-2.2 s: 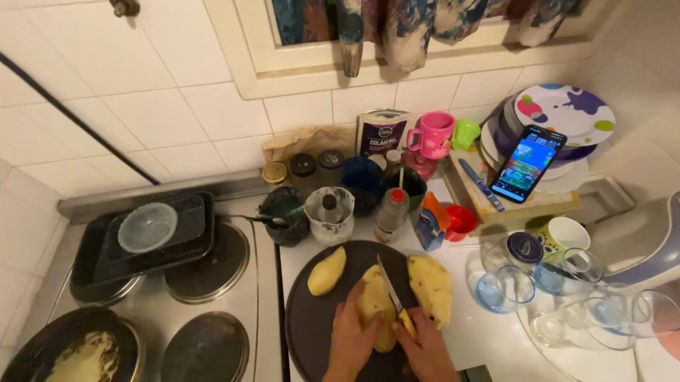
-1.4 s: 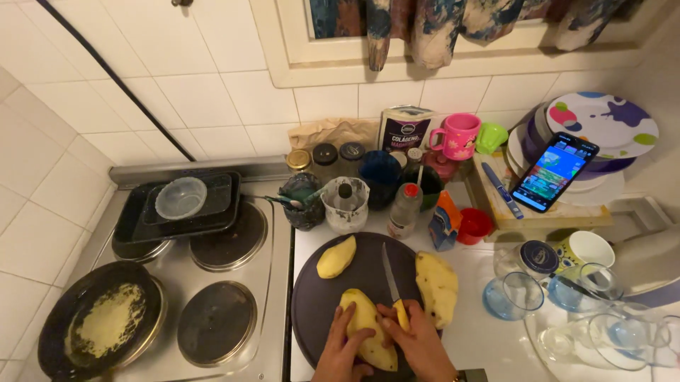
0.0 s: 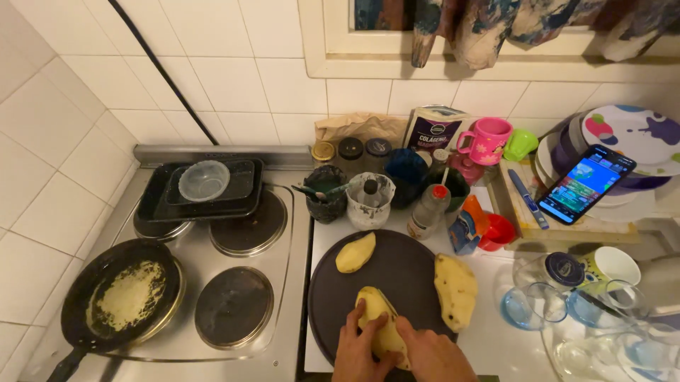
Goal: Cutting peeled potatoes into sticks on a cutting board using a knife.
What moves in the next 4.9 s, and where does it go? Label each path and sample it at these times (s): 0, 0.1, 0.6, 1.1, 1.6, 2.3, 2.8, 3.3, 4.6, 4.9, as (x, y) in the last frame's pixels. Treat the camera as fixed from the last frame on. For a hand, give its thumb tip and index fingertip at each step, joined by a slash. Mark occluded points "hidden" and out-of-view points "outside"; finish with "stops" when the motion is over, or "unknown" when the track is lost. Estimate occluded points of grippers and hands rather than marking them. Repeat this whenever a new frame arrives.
yellow-handled knife: (394, 316) (394, 313) (405, 331) (418, 340) (396, 317) (390, 310) (399, 307) (393, 309) (390, 321) (394, 327)
left hand: (398, 357)/(382, 315) (396, 359)/(384, 315) (398, 358)/(385, 314) (399, 362)/(385, 312) (398, 359)/(383, 313) (398, 354)/(380, 313) (402, 351)/(360, 293) (386, 343)/(364, 296) (387, 326)/(363, 291) (387, 334)/(365, 292)
right hand: (405, 354)/(404, 328) (414, 349)/(401, 319) (424, 369)/(417, 350) (437, 370)/(435, 346) (408, 342)/(410, 322) (403, 344)/(393, 306) (416, 333)/(415, 315) (406, 333)/(405, 316) (407, 341)/(389, 318) (416, 357)/(397, 332)

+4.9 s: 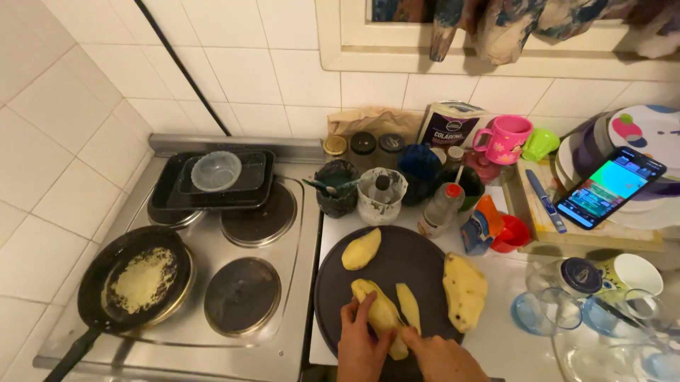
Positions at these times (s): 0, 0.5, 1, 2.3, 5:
yellow-handled knife: (401, 326) (401, 326) (433, 348) hidden (415, 342)
long peeled potato: (380, 315) (382, 316) (383, 315) (370, 302) (382, 313)
right hand: (421, 357)/(403, 331) (414, 362)/(402, 333) (433, 364)/(429, 338) (391, 327)/(380, 301) (428, 358)/(424, 341)

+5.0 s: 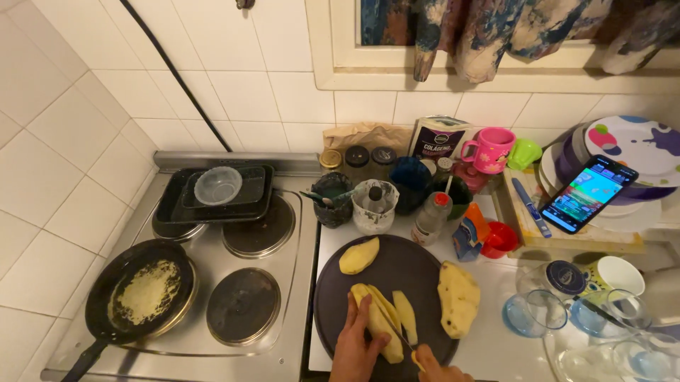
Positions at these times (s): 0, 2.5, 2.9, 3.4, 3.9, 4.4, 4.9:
yellow-handled knife: (411, 350) (420, 352) (421, 332) (377, 311) (367, 299) (371, 318) (417, 371)
long peeled potato: (377, 320) (375, 334) (365, 322) (368, 324) (363, 318) (360, 316) (369, 322)
broad flat potato slice: (387, 307) (389, 303) (391, 275) stops
left hand: (386, 337)/(367, 294) (359, 336)/(371, 318) (371, 322)/(349, 318) (375, 357)/(355, 306) (378, 364)/(356, 309) (374, 356)/(357, 305) (375, 356)/(358, 306)
right hand: (425, 366)/(420, 349) (431, 363)/(427, 341) (428, 348)/(428, 324) (394, 336)/(393, 318) (377, 320)/(375, 303) (389, 350)/(379, 324) (417, 366)/(412, 347)

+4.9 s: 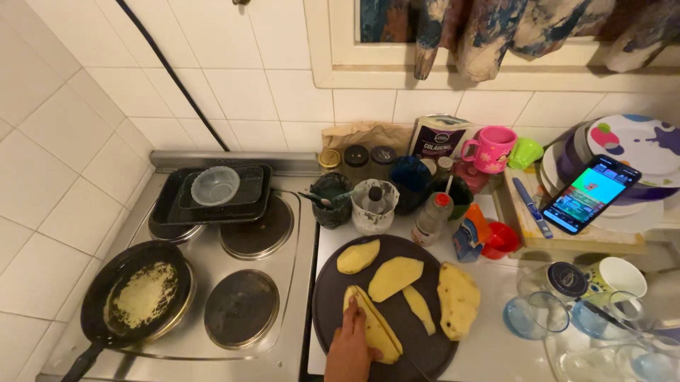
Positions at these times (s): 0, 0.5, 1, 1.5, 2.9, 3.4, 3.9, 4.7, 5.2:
yellow-handled knife: (421, 372) (368, 307) (374, 327) (425, 376) hidden (372, 325) (361, 318) (375, 330) (375, 329)
left hand: (378, 359)/(361, 308) (376, 355)/(359, 309) (362, 339)/(359, 305) (376, 355)/(357, 310) (369, 347)/(356, 311) (361, 343)/(354, 310) (367, 339)/(357, 314) stops
right hand: (421, 368)/(416, 348) (375, 344)/(378, 313) (386, 357)/(376, 334) outside/(425, 368) unknown

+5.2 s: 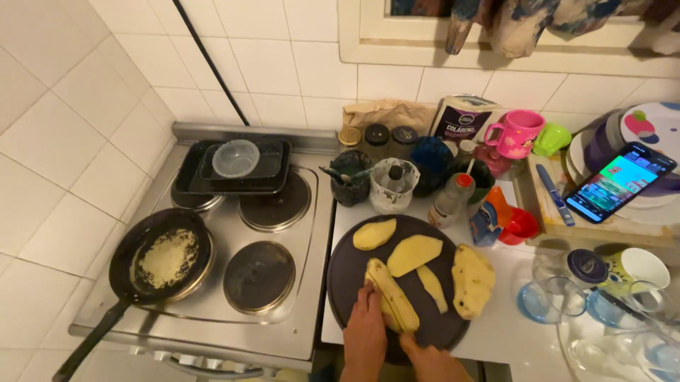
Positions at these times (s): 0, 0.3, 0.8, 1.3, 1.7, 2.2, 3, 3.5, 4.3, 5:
yellow-handled knife: (388, 310) (387, 309) (387, 309) (382, 304) (396, 315) (415, 323) (443, 337) (395, 323) (376, 296) (366, 282)
long peeled potato: (391, 296) (389, 300) (389, 297) (389, 296) (389, 308) (382, 306) (370, 302) (373, 320) (368, 300) (362, 292)
thick spotted potato slice: (397, 294) (397, 294) (397, 294) (397, 294) (409, 286) stops
long flat potato slice: hidden hidden hidden hidden (418, 309) (423, 308) (425, 319) stops
left hand: (385, 318)/(378, 291) (385, 318)/(374, 293) (381, 319)/(373, 295) (381, 319)/(372, 296) (383, 323)/(377, 303) (398, 327)/(409, 298) (372, 315)/(367, 305) (377, 327)/(367, 296) (375, 321)/(369, 292) (374, 316)/(367, 295)

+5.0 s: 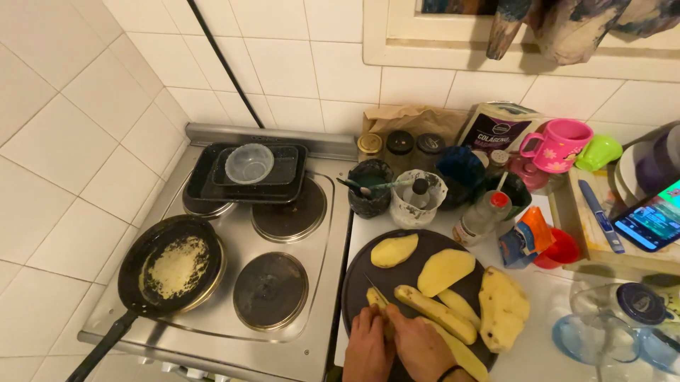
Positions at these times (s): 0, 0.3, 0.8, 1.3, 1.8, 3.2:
yellow-handled knife: (384, 299) (398, 326) (409, 349) (427, 380) (403, 329) (400, 330)
long peeled potato: (379, 311) (388, 315) (395, 328) (394, 328) (393, 325) (396, 334)
left hand: (391, 338)/(385, 314) (394, 337)/(385, 311) (398, 344)/(389, 318) (401, 349)/(391, 321) (392, 346)/(388, 318) (392, 324)/(399, 325)
right hand: (397, 335)/(392, 310) (418, 357)/(405, 334) (421, 375)/(414, 354) (418, 375)/(417, 350) (412, 365)/(412, 338) (408, 359)/(399, 327)

